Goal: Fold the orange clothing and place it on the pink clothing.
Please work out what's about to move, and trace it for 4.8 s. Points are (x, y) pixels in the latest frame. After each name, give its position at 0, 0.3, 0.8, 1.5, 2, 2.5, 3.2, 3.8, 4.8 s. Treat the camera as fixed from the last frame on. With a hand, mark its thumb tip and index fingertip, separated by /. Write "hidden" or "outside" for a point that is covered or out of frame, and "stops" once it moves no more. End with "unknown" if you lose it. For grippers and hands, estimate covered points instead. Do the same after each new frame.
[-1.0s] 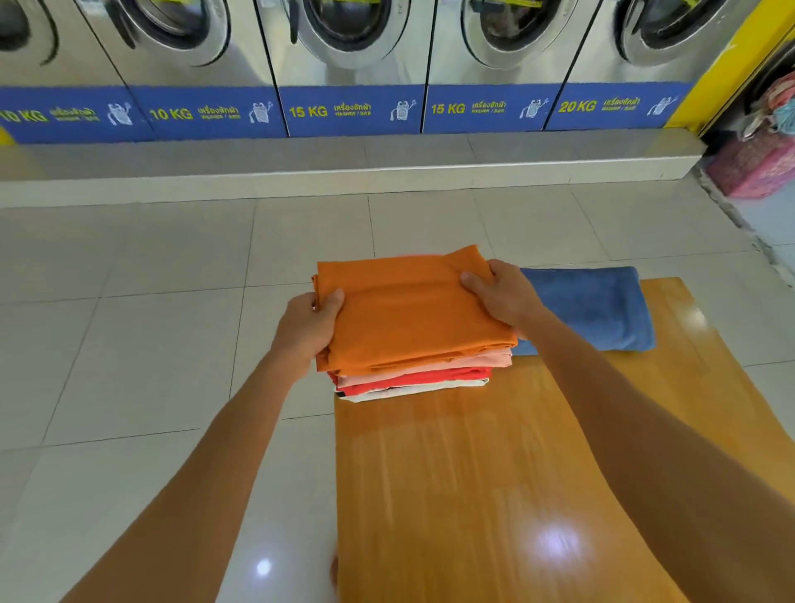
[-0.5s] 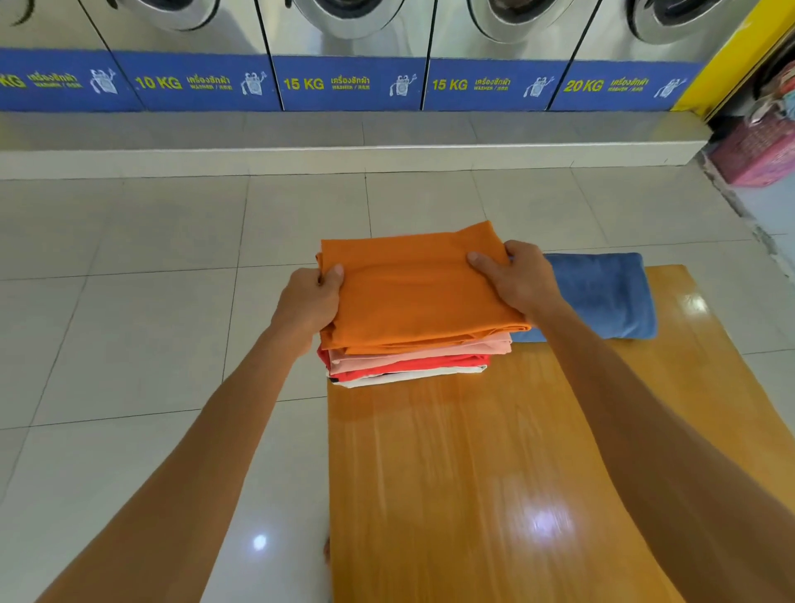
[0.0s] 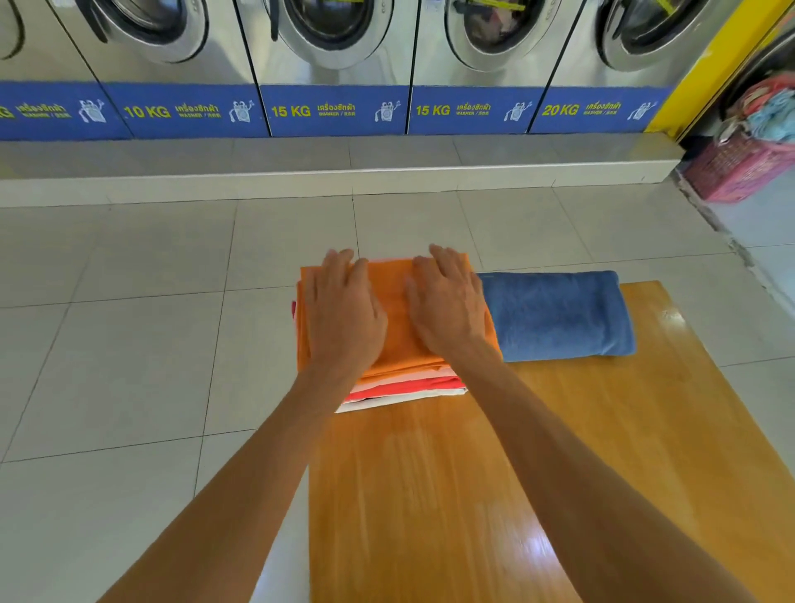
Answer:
left hand: (375, 280)/(363, 260) (370, 311)/(348, 276) (308, 267)/(308, 283) (297, 262)/(294, 272) (304, 367)/(293, 364) (306, 257)/(303, 271) (404, 285)/(395, 266) (407, 294)/(385, 261) (359, 291)/(350, 263)
right hand: (413, 275)/(418, 259) (423, 298)/(438, 264) (355, 281)/(358, 253) (315, 313)/(348, 260) (309, 321)/(349, 259) (295, 352)/(350, 262) (446, 253)/(461, 243) (455, 249)/(473, 282) (409, 287)/(436, 257)

